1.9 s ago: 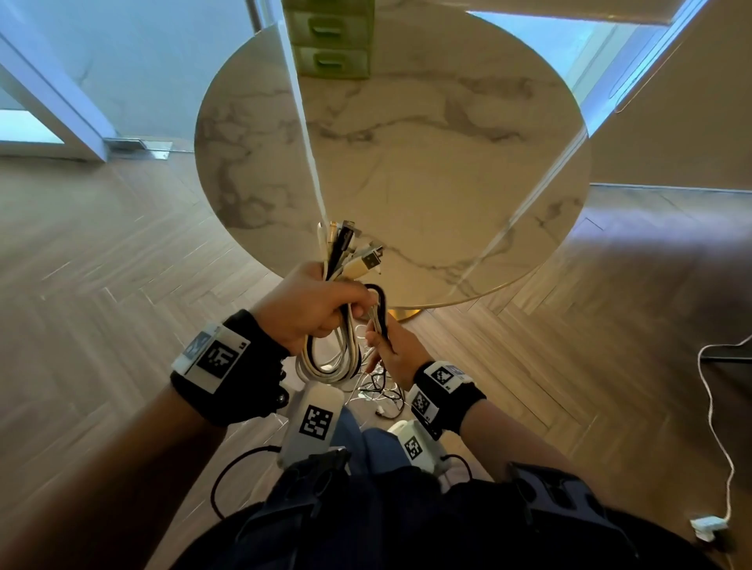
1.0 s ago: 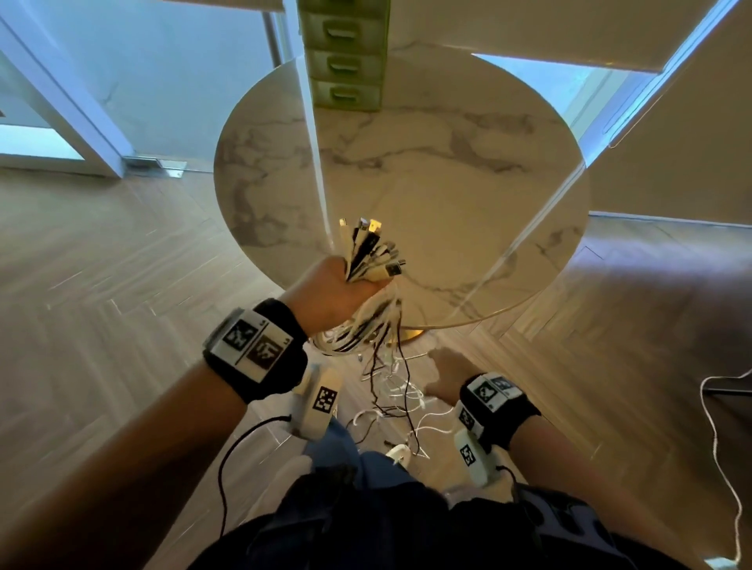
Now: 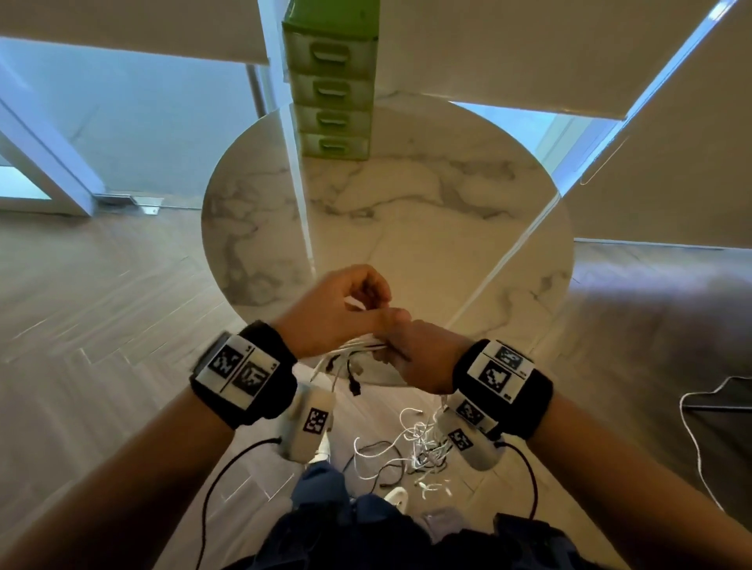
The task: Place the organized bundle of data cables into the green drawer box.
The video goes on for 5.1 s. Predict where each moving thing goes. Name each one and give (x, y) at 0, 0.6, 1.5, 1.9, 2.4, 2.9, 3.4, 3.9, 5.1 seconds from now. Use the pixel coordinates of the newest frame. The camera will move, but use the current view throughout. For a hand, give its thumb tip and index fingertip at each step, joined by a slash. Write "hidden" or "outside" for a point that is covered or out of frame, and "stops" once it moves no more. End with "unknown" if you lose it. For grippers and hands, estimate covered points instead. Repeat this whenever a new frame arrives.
bundle of black and white data cables: (364, 346) (354, 249) (371, 211) (371, 225) (386, 192) (359, 173) (372, 239) (411, 250) (406, 213)
left hand: (411, 327)/(388, 306) (371, 245)/(395, 262) (398, 155)/(418, 122) (360, 179)/(351, 162) (377, 205)/(353, 160) (366, 194)/(334, 140) (398, 210)/(405, 223) (424, 214)/(430, 279) (419, 217)/(411, 215)
right hand: (376, 350)/(367, 344) (366, 228)/(355, 216) (368, 203)/(369, 190) (395, 232)/(394, 230) (406, 191)/(399, 196) (381, 173)/(383, 181) (385, 255)/(373, 255) (413, 246)/(405, 230) (409, 204)/(413, 204)

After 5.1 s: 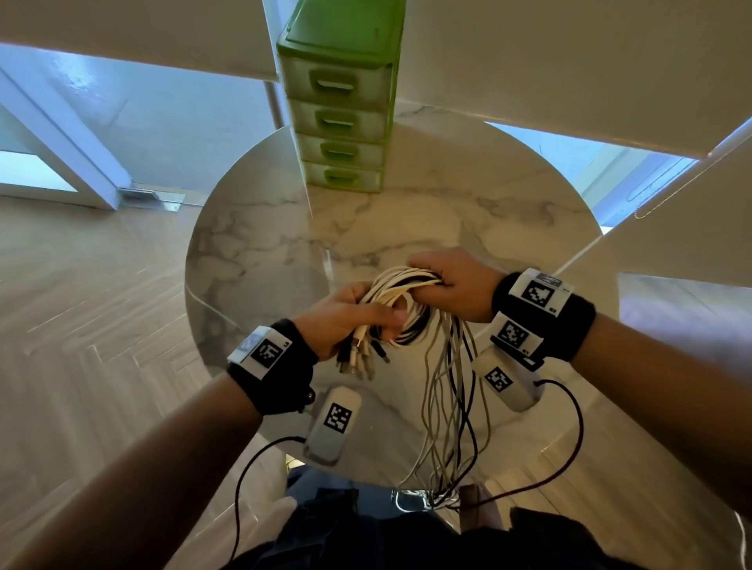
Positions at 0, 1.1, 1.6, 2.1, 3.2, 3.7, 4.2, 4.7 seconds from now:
bundle of black and white data cables: (397, 308) (315, 292) (319, 291) (370, 352) (312, 272) (337, 288) (372, 361) (386, 324)
left hand: (411, 322)/(402, 315) (276, 235)/(308, 226) (320, 247)/(327, 242) (378, 297)/(406, 362) (296, 230)/(315, 224) (360, 292)/(360, 304) (386, 365)/(390, 369) (389, 349)/(387, 342)
right hand: (405, 291)/(408, 294) (374, 375)/(372, 352) (408, 354)/(379, 354) (391, 332)/(375, 345) (369, 364)/(372, 358) (379, 337)/(357, 330) (363, 334)/(360, 316) (382, 292)/(366, 274)

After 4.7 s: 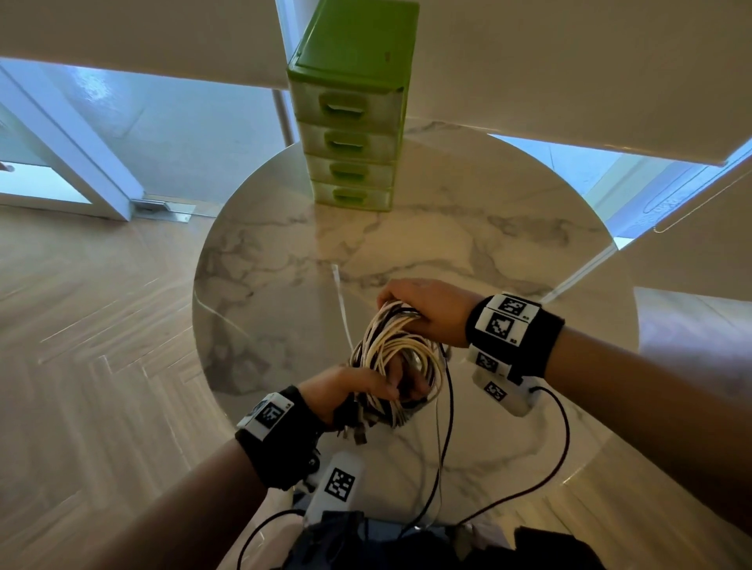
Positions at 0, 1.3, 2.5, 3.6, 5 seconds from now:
bundle of black and white data cables: (396, 358) (364, 369) (354, 299) (359, 341) (365, 328)
left hand: (400, 390)/(398, 382) (375, 369)/(360, 387) (352, 268)/(352, 286) (390, 337)/(366, 362) (367, 340)/(378, 324)
right hand: (392, 321)/(376, 302) (374, 367)/(363, 281) (360, 335)/(360, 342) (378, 388)/(364, 393) (375, 312)/(357, 287)

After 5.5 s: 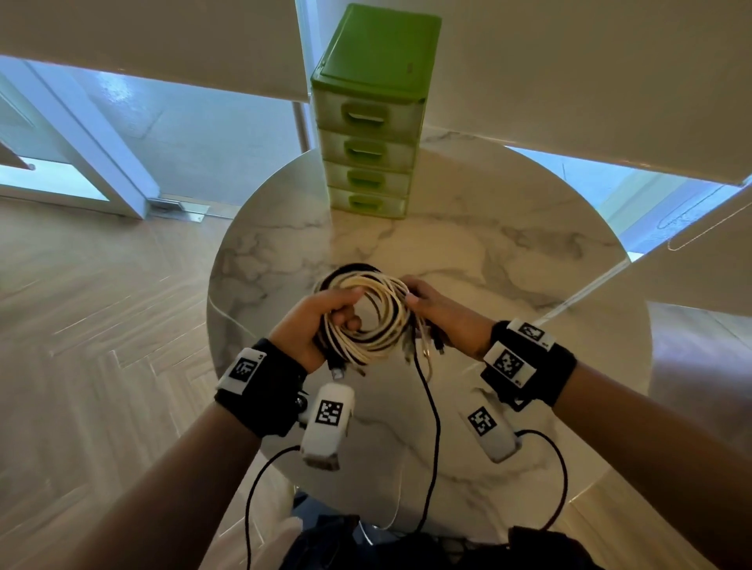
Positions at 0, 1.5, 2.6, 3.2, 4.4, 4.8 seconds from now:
bundle of black and white data cables: (364, 315) (285, 277) (395, 360) (395, 318) (357, 295) (380, 357)
left hand: (362, 291)/(360, 300) (277, 260)/(262, 271) (390, 369)/(398, 351) (403, 341)/(403, 315) (357, 292)/(357, 294) (379, 297)/(383, 335)
right hand: (388, 294)/(382, 287) (349, 351)/(340, 352) (368, 322)/(359, 272) (400, 292)/(388, 273) (372, 371)/(361, 352) (373, 329)/(371, 300)

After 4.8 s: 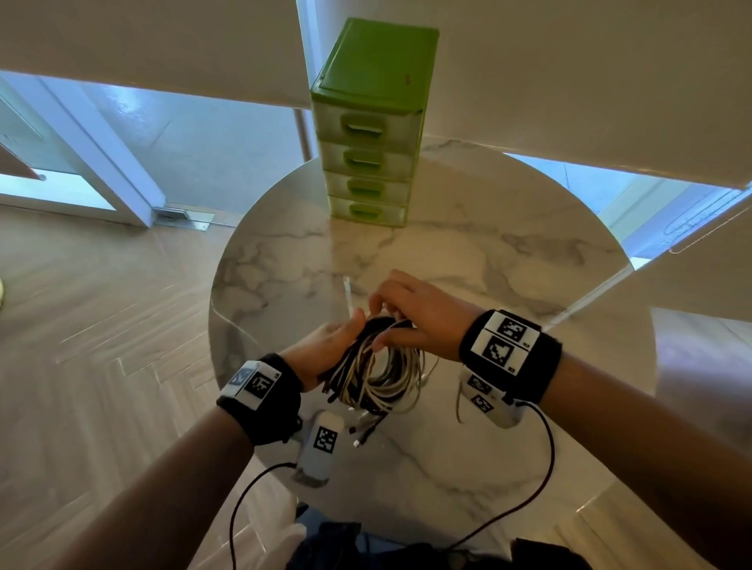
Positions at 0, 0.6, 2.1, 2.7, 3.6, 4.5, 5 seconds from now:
bundle of black and white data cables: (378, 367) (372, 318) (374, 318) (379, 340) (373, 343) (378, 356) (387, 366)
left hand: (376, 306)/(382, 344) (362, 325)/(377, 308) (390, 328)/(409, 326) (401, 351)/(413, 353) (389, 359)/(397, 347) (391, 371)/(390, 372) (405, 376)/(402, 368)
right hand: (370, 338)/(369, 309) (400, 280)/(376, 287) (395, 291)/(391, 274) (409, 283)/(379, 304) (416, 315)/(416, 317) (385, 350)/(402, 330) (414, 312)/(394, 310)

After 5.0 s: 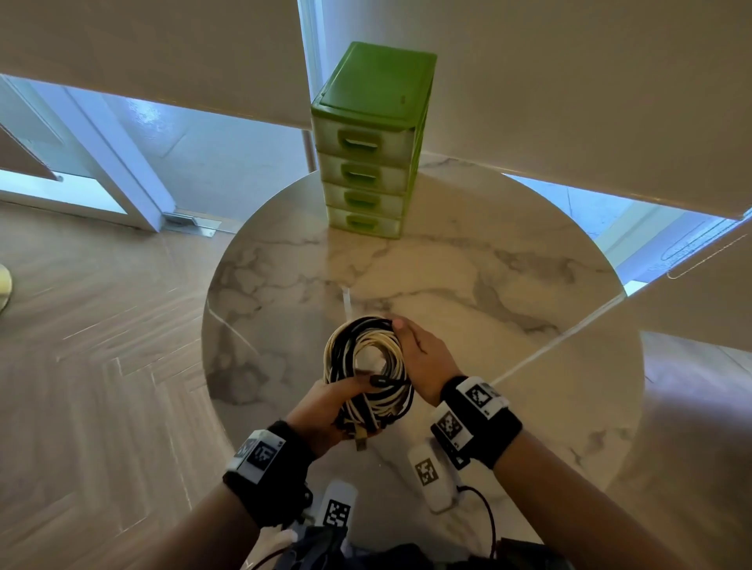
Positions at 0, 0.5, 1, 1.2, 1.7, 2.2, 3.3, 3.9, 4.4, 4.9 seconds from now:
bundle of black and white data cables: (368, 370) (358, 363) (299, 326) (268, 288) (276, 222) (293, 218) (349, 234) (347, 231) (353, 224) (353, 224)
translucent drawer with green handle: (363, 224) (363, 224) (363, 224) (363, 224) (358, 217) (346, 249) (337, 230) stops
left hand: (384, 380)/(384, 374) (388, 368)/(386, 367) (304, 327)/(321, 329) (273, 284)/(289, 287) (280, 220)/(293, 224) (296, 213)/(312, 222) (345, 214)/(363, 248) (339, 284)/(345, 228) (333, 287)/(351, 225) (340, 275)/(355, 224)
right hand: (396, 318)/(379, 317) (386, 312)/(380, 325) (377, 303)/(362, 312) (369, 273)/(359, 267) (352, 227)/(354, 220) (328, 297)/(325, 292) (331, 268)/(349, 233) (330, 278)/(343, 236) (328, 263)/(351, 229) (336, 287)/(350, 233)

